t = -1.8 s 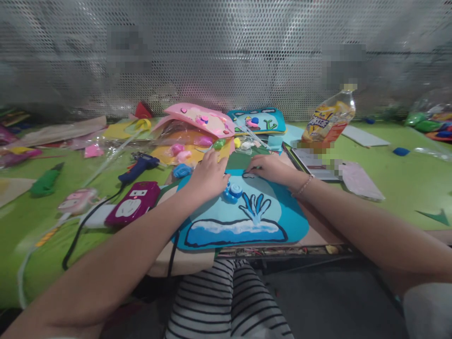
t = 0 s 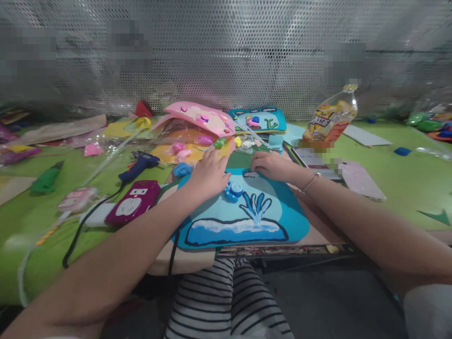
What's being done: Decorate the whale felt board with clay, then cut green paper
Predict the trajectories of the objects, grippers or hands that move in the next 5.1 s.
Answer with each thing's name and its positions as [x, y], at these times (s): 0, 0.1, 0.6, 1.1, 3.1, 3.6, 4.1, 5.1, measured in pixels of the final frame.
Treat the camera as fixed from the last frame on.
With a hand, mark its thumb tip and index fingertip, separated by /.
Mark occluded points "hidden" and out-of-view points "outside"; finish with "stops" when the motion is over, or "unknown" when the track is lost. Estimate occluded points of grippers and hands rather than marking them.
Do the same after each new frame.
left hand: [228, 173]/[228, 160] [228, 173]/[227, 160] [229, 173]/[228, 159] [229, 174]/[228, 160] [229, 175]/[227, 162] [229, 175]/[228, 162] [228, 174]/[227, 163] [222, 172]/[216, 170]

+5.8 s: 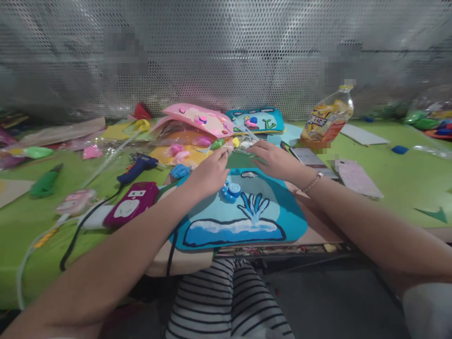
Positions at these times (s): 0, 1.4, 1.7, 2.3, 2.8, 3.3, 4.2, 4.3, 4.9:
small clear plastic bag of clay: [230, 148] [237, 161] [243, 166] [241, 161] [235, 156] [204, 143] hidden hidden hidden
small pinch of white clay: hidden hidden hidden hidden [256, 149] [253, 155] [249, 158] [249, 158] [253, 159]
left hand: [229, 170]/[232, 155] [234, 169]/[237, 158] [236, 173]/[243, 164] [235, 168]/[240, 161] [228, 163]/[232, 154] [207, 157]/[214, 155] [214, 170]/[224, 159] [215, 169]/[223, 159] [223, 170]/[224, 158]
right hand: [253, 163]/[245, 154] [247, 160]/[241, 163] [247, 167]/[245, 171] [249, 166]/[247, 167] [256, 152]/[257, 155] [251, 157]/[257, 160] [251, 163]/[247, 161] [250, 164]/[249, 162] [252, 160]/[265, 171]

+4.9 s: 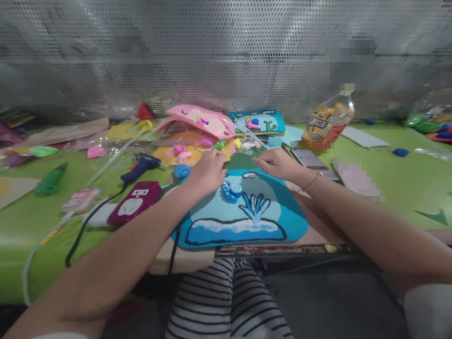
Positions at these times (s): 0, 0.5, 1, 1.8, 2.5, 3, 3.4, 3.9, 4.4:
right hand: [253, 161]/[266, 171] [253, 162]/[246, 161] [249, 164]/[256, 170] [249, 165]/[254, 171] [251, 167]/[252, 168] [251, 166]/[248, 165] [251, 165]/[251, 164] stops

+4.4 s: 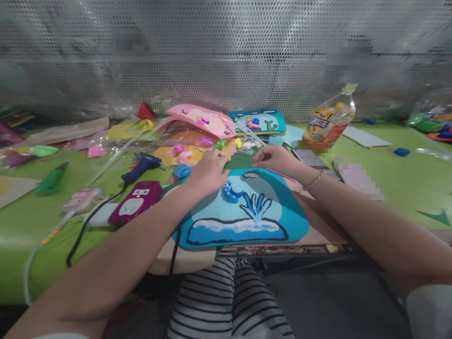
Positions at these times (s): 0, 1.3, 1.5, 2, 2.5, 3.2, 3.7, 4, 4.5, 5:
small pinch of white clay: [254, 163] [255, 164] [252, 164] [255, 168] [251, 171] stops

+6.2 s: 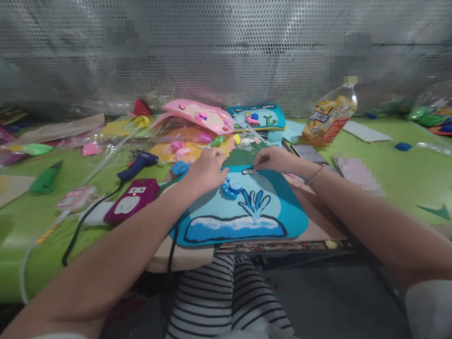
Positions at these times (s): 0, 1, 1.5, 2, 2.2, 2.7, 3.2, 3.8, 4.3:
right hand: [257, 169]/[256, 169] [258, 170]/[257, 170] [262, 173]/[258, 173] [262, 173]/[259, 173] [262, 172]/[259, 173] [265, 172]/[259, 174] [262, 172]/[258, 175] [259, 171]/[255, 175] [258, 173]/[256, 174]

